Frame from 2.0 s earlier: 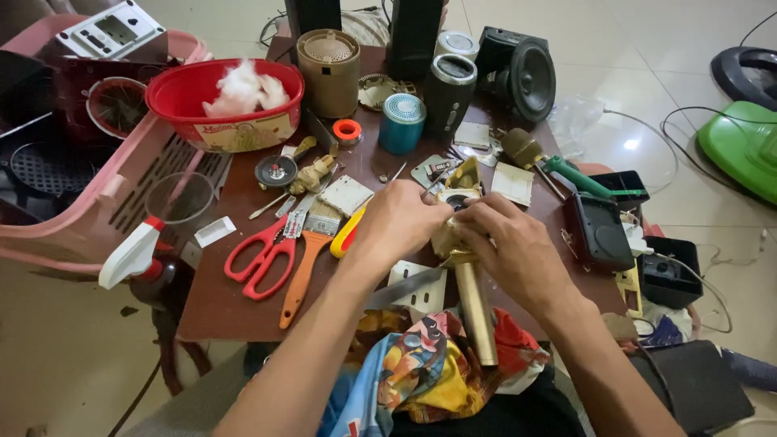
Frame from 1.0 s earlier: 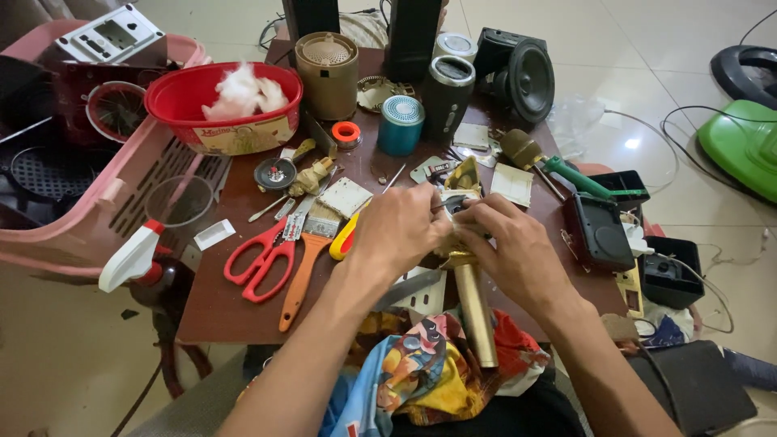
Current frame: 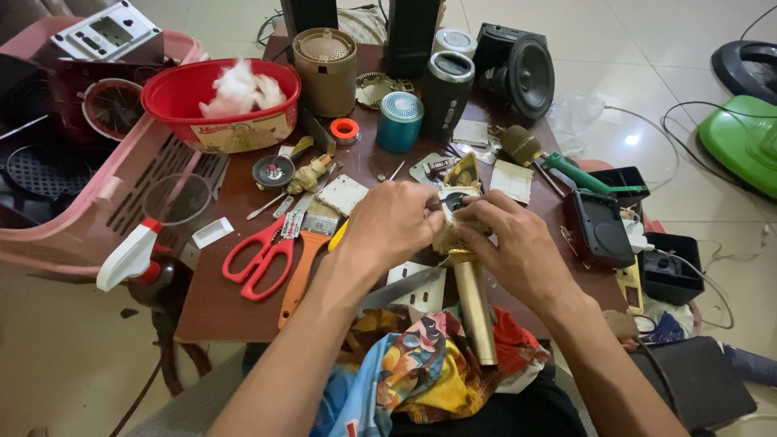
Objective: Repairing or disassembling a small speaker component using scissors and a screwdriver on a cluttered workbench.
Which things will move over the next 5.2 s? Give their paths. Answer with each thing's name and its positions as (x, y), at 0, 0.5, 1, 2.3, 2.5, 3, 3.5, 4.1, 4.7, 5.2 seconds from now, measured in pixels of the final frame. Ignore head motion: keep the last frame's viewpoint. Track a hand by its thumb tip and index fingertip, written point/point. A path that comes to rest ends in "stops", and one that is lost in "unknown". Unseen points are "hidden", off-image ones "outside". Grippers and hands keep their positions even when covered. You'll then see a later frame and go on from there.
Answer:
gold karaoke microphone body with speaker: (463, 252) (463, 253) (463, 254) (464, 241) (460, 241) (449, 242) (452, 242) (453, 235) (444, 227) (442, 233)
cream square frame with round hole: (458, 199) (460, 200) (460, 202) (469, 190) (462, 190) (456, 197) (454, 197) (469, 192) (494, 183) (475, 190)
metal tweezers: (437, 203) (438, 200) hidden hidden (369, 209) (369, 219) (365, 239) (360, 264) (360, 264) hidden
gold end plate with posts: (463, 170) (463, 170) (463, 170) (463, 170) (463, 170) (463, 170) (463, 170) (468, 163) (479, 172) (487, 179)
left hand: (438, 213)/(433, 219) (443, 211)/(438, 218) (436, 209)/(427, 216) (393, 162)/(417, 183) (404, 184)/(425, 210) (390, 211)/(396, 211) (412, 221)/(361, 203) (451, 221)/(446, 208) (486, 215)/(428, 178) (469, 209)/(432, 184)
right hand: (458, 230)/(459, 220) (458, 232)/(459, 222) (457, 233)/(457, 220) (472, 206)/(465, 197) (463, 206)/(458, 199) (446, 221)/(448, 181) (444, 226)/(454, 191) (450, 203)/(467, 176) (477, 176)/(508, 166) (475, 201)/(480, 173)

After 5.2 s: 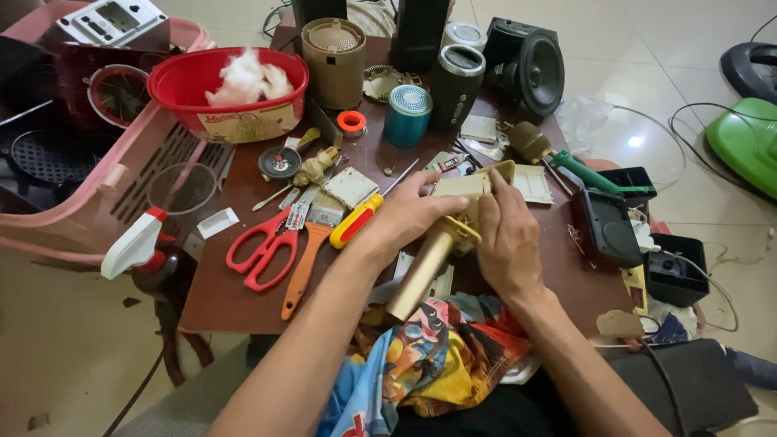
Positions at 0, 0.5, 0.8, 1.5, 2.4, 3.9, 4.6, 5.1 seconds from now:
gold karaoke microphone body with speaker: (452, 227) (457, 225) (458, 223) (454, 221) (454, 218) (457, 240) (453, 238) (451, 243)
cream square frame with round hole: (486, 185) (493, 183) (496, 180) (489, 179) (485, 174) (494, 164) (492, 171) (519, 168)
left hand: (481, 203)/(442, 178) (484, 200)/(452, 180) (481, 196)/(452, 178) (469, 189)/(443, 180) (459, 191)/(438, 186) (463, 215)/(461, 189) (449, 217)/(457, 195) (451, 215)/(453, 200)
right hand: (486, 196)/(491, 167) (510, 190)/(491, 174) (515, 188)/(495, 199) (496, 175)/(484, 195) (494, 184)/(484, 200) (525, 140)/(489, 174) (512, 160)/(494, 178) (551, 160)/(523, 178)

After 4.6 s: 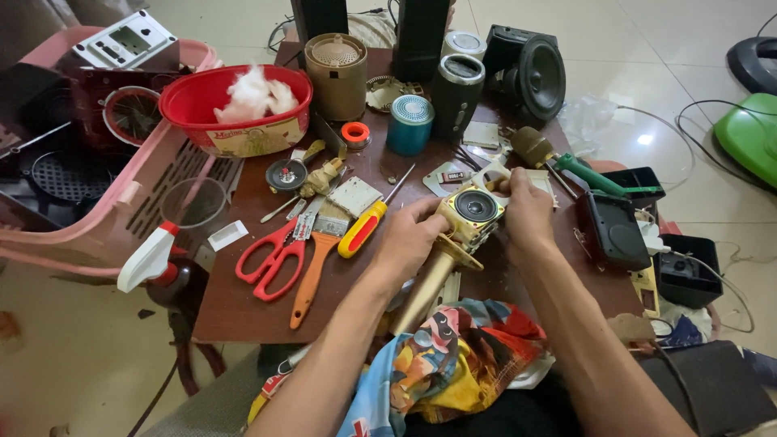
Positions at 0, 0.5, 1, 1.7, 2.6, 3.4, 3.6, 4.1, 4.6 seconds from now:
gold karaoke microphone body with speaker: (454, 246) (453, 251) (456, 254) (484, 226) (492, 229) (469, 234) stops
cream square frame with round hole: (493, 178) (518, 175) (547, 196) (553, 222) (545, 243) hidden hidden hidden hidden
left hand: (450, 226)/(457, 203) (451, 223)/(454, 208) (436, 220)/(450, 207) (498, 229)/(484, 228) (500, 235)/(491, 226) (496, 248)/(452, 203) (495, 252)/(455, 211) (495, 247)/(451, 208) (494, 247)/(451, 206)
right hand: (512, 167)/(495, 185) (550, 166)/(523, 185) (566, 191)/(553, 199) (560, 216)/(553, 234) (545, 241)/(566, 244) (493, 213)/(497, 229) (497, 214)/(496, 224) (497, 202)/(502, 225) (499, 212)/(505, 219)

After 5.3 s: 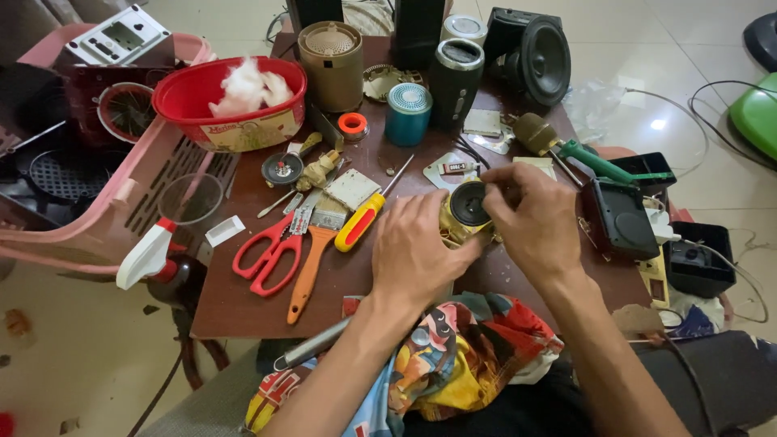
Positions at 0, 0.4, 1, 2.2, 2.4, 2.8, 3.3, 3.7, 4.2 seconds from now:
gold karaoke microphone body with speaker: (461, 222) (460, 216) (454, 214) (456, 224) (456, 226) (454, 207) (455, 194) (448, 194) (448, 193)
cream square frame with round hole: hidden hidden hidden hidden (533, 258) (533, 258) (533, 258) (550, 239) (575, 237)
gold end plate with posts: hidden hidden (514, 216) hidden hidden hidden (523, 206) (508, 197) (508, 197)
left hand: (486, 237)/(444, 194) (489, 225)/(448, 190) (475, 220)/(448, 177) (485, 223)/(464, 180) (488, 223)/(474, 182) (477, 224)/(440, 177) (473, 203)/(437, 168) (470, 210)/(426, 175) (469, 199)/(418, 169)
right hand: (491, 191)/(482, 178) (487, 184)/(483, 172) (499, 229)/(493, 171) (467, 244)/(469, 172) (464, 242)/(473, 172) (475, 213)/(484, 175) (510, 223)/(528, 192) (531, 249)/(555, 226) (568, 237)/(578, 211)

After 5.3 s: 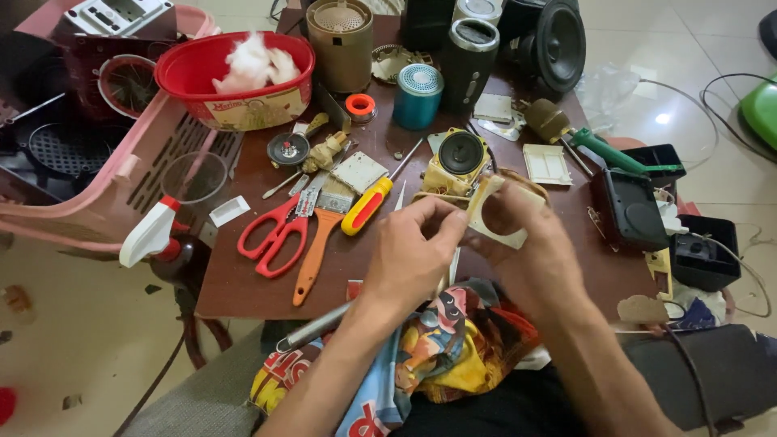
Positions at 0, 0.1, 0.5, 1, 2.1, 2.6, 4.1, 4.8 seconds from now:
gold karaoke microphone body with speaker: (448, 188) (448, 188) (446, 194) (472, 194) (494, 185) stops
cream square frame with round hole: (503, 212) (493, 215) (516, 203) (565, 193) (466, 219) stops
metal tweezers: (399, 199) (399, 199) (399, 199) (399, 199) (399, 199) (417, 198) (404, 229) (428, 250)
left hand: (462, 216)/(469, 224) (448, 220)/(443, 229) (457, 253)/(421, 265) (511, 236)/(500, 264) (394, 227)/(388, 217) (394, 216)/(394, 215) (436, 231)/(443, 231) (456, 246)/(458, 228)
right hand: (507, 181)/(487, 174) (502, 188)/(480, 191) (553, 169)/(495, 178) (596, 158)/(538, 174) (494, 180)/(434, 194) (500, 186)/(440, 194) (478, 200)/(451, 196) (481, 197)/(450, 192)

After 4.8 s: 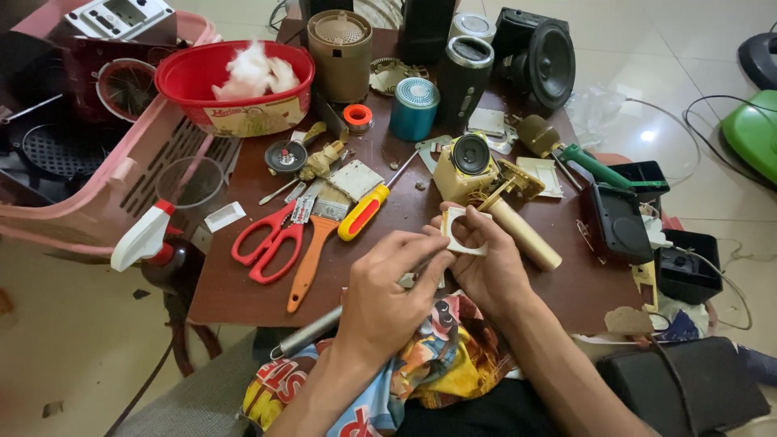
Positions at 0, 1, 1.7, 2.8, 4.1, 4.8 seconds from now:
metal tweezers: (425, 257) (423, 250) (427, 248) (424, 229) (401, 250) (411, 247)
left hand: (450, 254)/(452, 237) (421, 259)/(422, 263) (422, 256)/(423, 254) (418, 243)/(410, 254) (400, 238)/(395, 248) (413, 248)/(410, 253)

